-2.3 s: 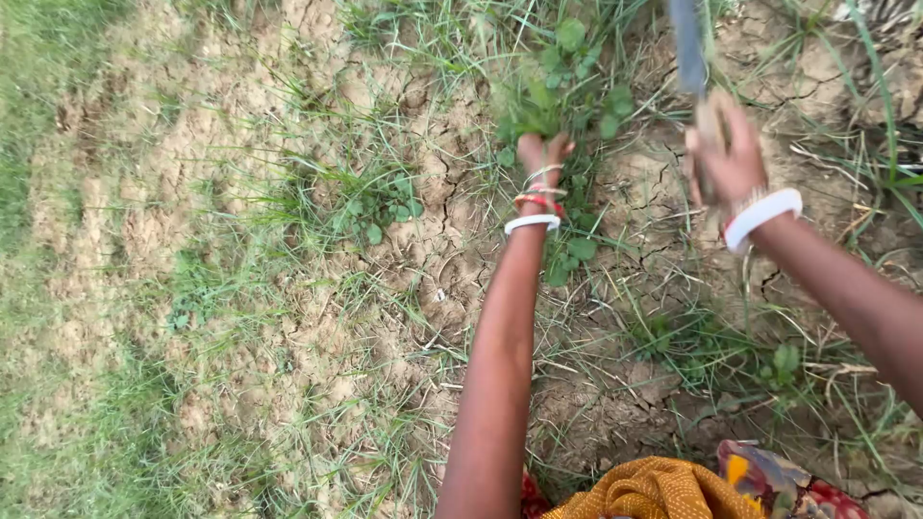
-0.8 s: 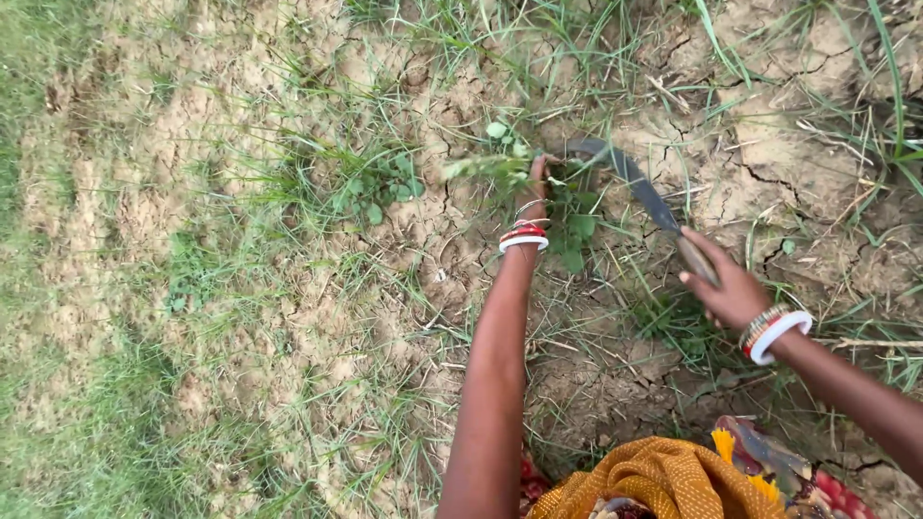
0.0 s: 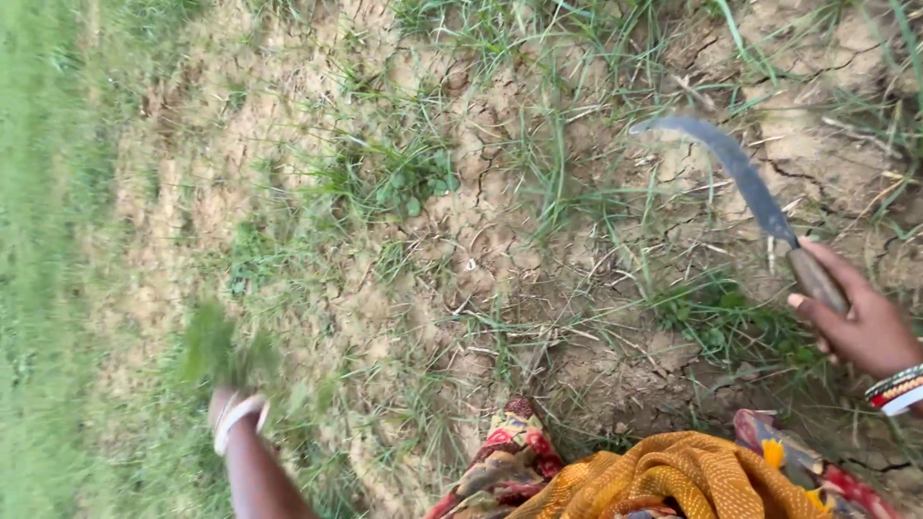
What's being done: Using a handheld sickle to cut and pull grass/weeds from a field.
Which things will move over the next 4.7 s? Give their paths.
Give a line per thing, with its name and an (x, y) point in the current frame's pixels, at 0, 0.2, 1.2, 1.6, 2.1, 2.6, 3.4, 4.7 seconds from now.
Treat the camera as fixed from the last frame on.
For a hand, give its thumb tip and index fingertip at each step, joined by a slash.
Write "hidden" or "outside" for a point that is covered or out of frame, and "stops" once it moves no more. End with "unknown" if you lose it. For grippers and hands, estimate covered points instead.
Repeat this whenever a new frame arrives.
curved sickle with wooden handle: (764, 209) (750, 216) (681, 262) (697, 288) (651, 251) (644, 263) (625, 314) (719, 208)
bunch of long green grass: hidden hidden (588, 209) (578, 212) (559, 203) (562, 193) (552, 221) (545, 119)
left hand: (260, 389)/(240, 380) (252, 481)/(215, 484) (611, 211)/(584, 195) (596, 213)/(593, 210) (572, 211)/(563, 210) (572, 206)/(570, 203) (544, 242)/(541, 236) (559, 132)/(552, 130)
right hand: (789, 305)/(808, 248) (773, 307)/(789, 248) (708, 341)/(721, 291) (730, 370)/(737, 319) (670, 324)/(680, 278) (676, 331)/(675, 281) (661, 369)/(660, 329) (747, 293)/(757, 244)

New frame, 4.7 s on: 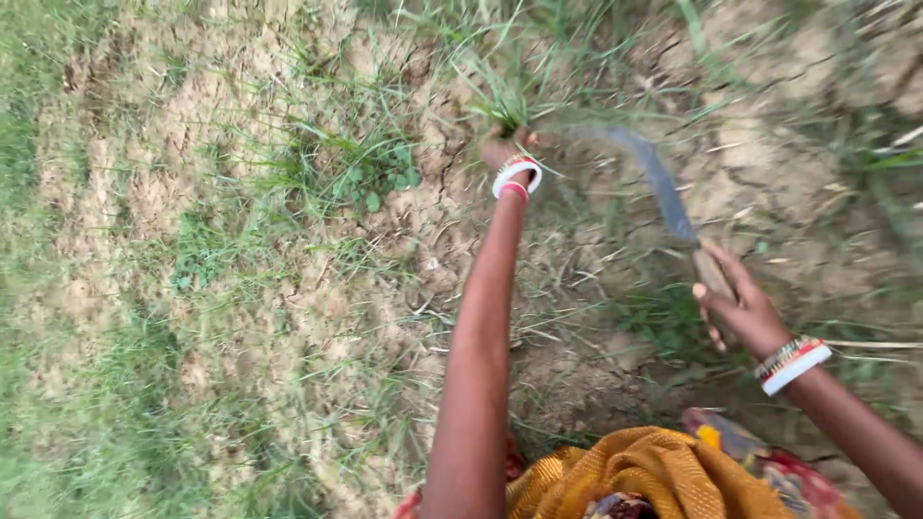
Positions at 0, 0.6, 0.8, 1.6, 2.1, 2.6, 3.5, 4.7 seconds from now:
curved sickle with wooden handle: (674, 211) (804, 90) (801, 82) (680, 108) (681, 86) (684, 106) (740, 71) (765, 32)
bunch of long green grass: (508, 112) outside outside outside outside outside outside outside
left hand: (522, 127)/(514, 124) outside (620, 21)/(611, 7) (693, 45)/(703, 38) (652, 18)/(650, 13) outside outside outside
right hand: (697, 294)/(707, 246) (804, 160)/(818, 122) (807, 155)/(823, 116) (661, 173)/(698, 143) (663, 155)/(699, 125) (671, 182)/(706, 146) (712, 139)/(752, 105) (738, 105)/(780, 68)

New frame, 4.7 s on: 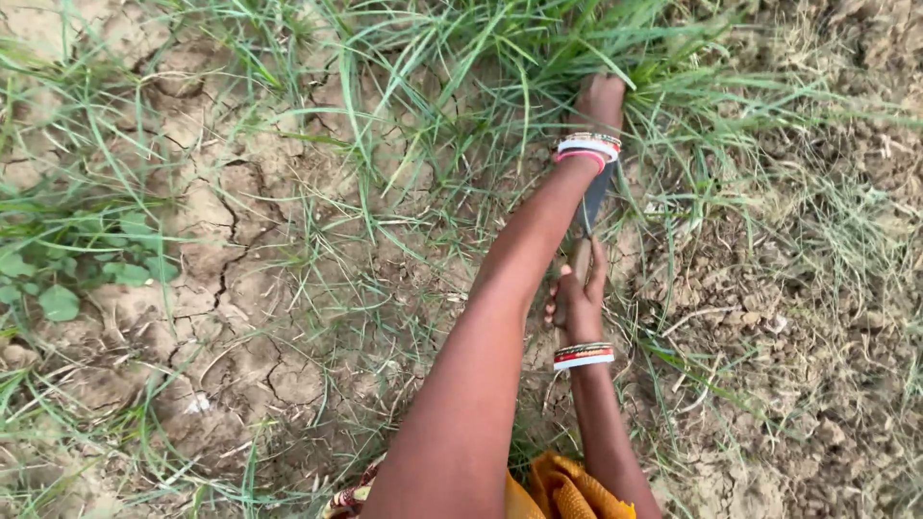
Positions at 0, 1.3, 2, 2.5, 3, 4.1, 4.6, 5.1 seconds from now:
curved sickle with wooden handle: (590, 209) (607, 199) (579, 193) (550, 172) (613, 184) (548, 196) (496, 167) (554, 207)
bunch of long green grass: (629, 61) (554, 2) (550, 42) (591, 6) (504, 15) (442, 37) (534, 21) outside
left hand: (608, 92)/(615, 85) (568, 52)/(549, 43) (538, 77)/(531, 69) (553, 57)/(550, 17) (503, 70)/(493, 65) (471, 72)/(460, 75) (484, 60)/(489, 41) (552, 19)/(542, 6)
right hand: (564, 271)/(593, 242) (571, 295)/(607, 254) (556, 273)/(587, 217) (541, 249)/(567, 185) (585, 282)/(619, 224) (527, 287)/(563, 231) (489, 244)/(513, 186) (535, 307)/(567, 243)

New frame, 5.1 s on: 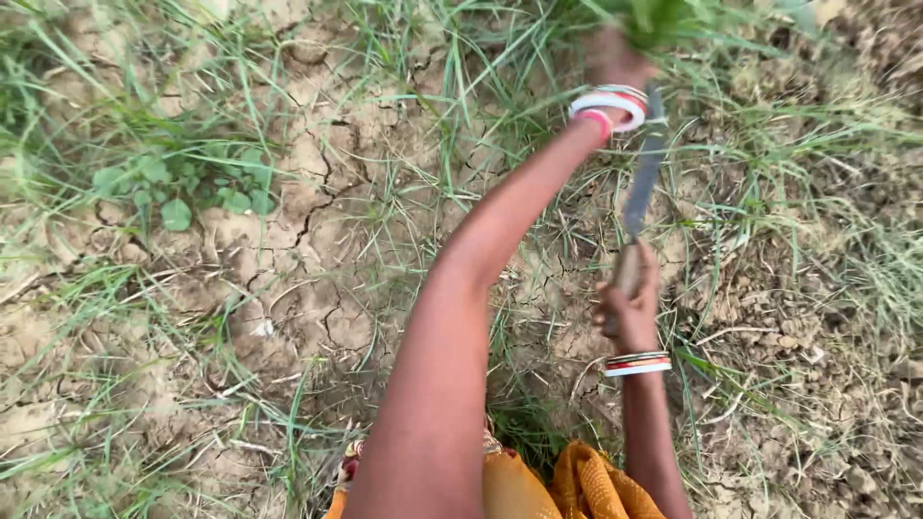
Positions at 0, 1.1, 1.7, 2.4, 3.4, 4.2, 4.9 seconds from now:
curved sickle with wooden handle: (637, 202) (572, 245) (568, 247) (557, 233) (646, 258) (599, 272) (532, 257)
bunch of long green grass: (652, 20) (561, 98) (598, 90) (484, 97) (548, 145) (592, 238) (347, 130)
left hand: (653, 44)/(646, 31) (560, 143)/(549, 132) (549, 150)/(551, 135) (506, 155)/(498, 145) (483, 162)/(490, 159) (538, 211)/(538, 204) (385, 176)/(370, 168)
right hand: (604, 292)/(644, 237) (552, 326)/(580, 277) (548, 327)/(577, 275) (543, 317)/(570, 264) (609, 355)/(649, 302) (577, 349)/(610, 302) (525, 351)/(548, 298)

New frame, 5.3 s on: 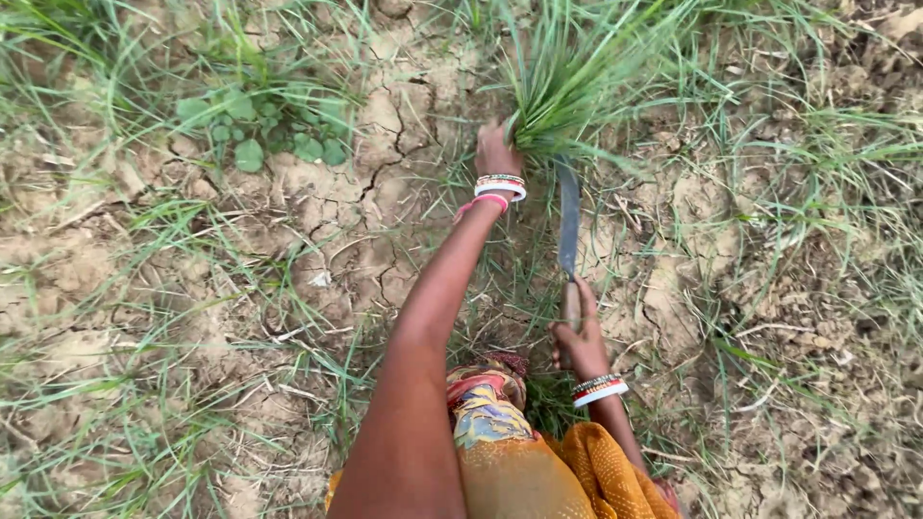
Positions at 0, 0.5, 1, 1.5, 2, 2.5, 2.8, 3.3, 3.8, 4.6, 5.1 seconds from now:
curved sickle with wooden handle: (567, 245) (541, 249) (580, 212) (531, 256) (553, 231) (683, 211) (839, 247) (803, 153) (768, 146) (763, 138) (759, 122)
bunch of long green grass: (562, 98) (575, 104) (502, 55) (570, 60) (153, 115) (256, 61) (465, 1) outside outside (739, 19) (750, 9)
left hand: (521, 142)/(508, 123) (514, 141)/(519, 127) (507, 99)/(491, 88) (519, 103)/(522, 82) (142, 171)/(160, 149) (320, 132)/(336, 135) (475, 85)/(471, 85) (612, 49)/(607, 46) (671, 25)/(664, 6) (673, 42)/(680, 35) (694, 58)/(689, 48)
right hand: (554, 330)/(581, 275) (532, 333)/(556, 279) (568, 299)/(593, 248) (536, 344)/(551, 287) (544, 328)/(568, 267) (696, 326)/(717, 254) (825, 356)/(864, 298) (760, 232)/(791, 193) (741, 224)/(762, 182) (742, 217)/(772, 166) (741, 199)/(770, 151)

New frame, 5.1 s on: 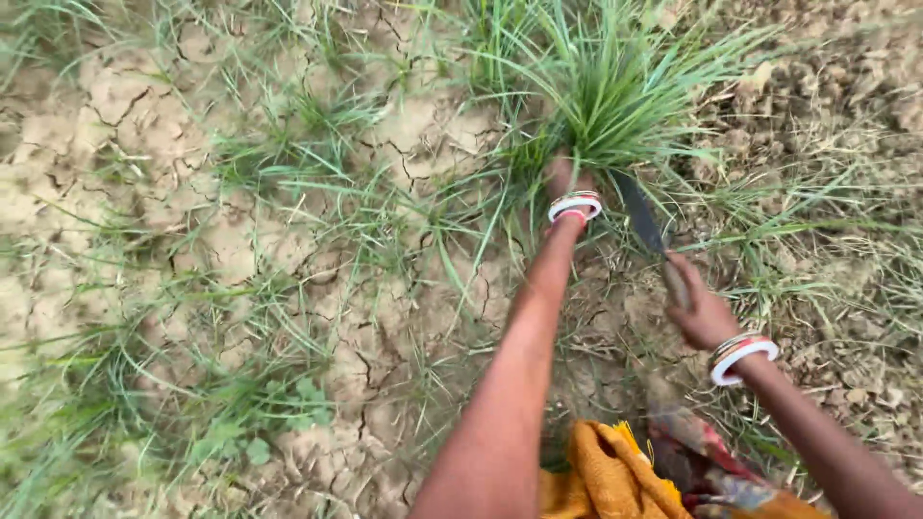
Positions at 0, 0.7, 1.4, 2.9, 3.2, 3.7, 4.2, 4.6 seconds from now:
curved sickle with wooden handle: (648, 231) (676, 263) (657, 266) (654, 237) (671, 278) (765, 268) (720, 257) (716, 277)
bunch of long green grass: (606, 108) (532, 97) (532, 132) (615, 111) (649, 137) (578, 120) (699, 132) (699, 125)
left hand: (581, 163)/(573, 156) (550, 185)/(543, 185) (512, 185)/(508, 176) (592, 160)/(592, 148) (595, 167)/(595, 154) (583, 178)/(580, 180) (674, 176)/(663, 154) (630, 169)/(636, 151)
right hand: (667, 308)/(671, 251) (698, 350)/(697, 295) (677, 349)/(679, 294) (660, 306)/(665, 254) (684, 363)/(689, 304) (748, 354)/(772, 300) (711, 338)/(731, 286) (714, 367)/(728, 309)

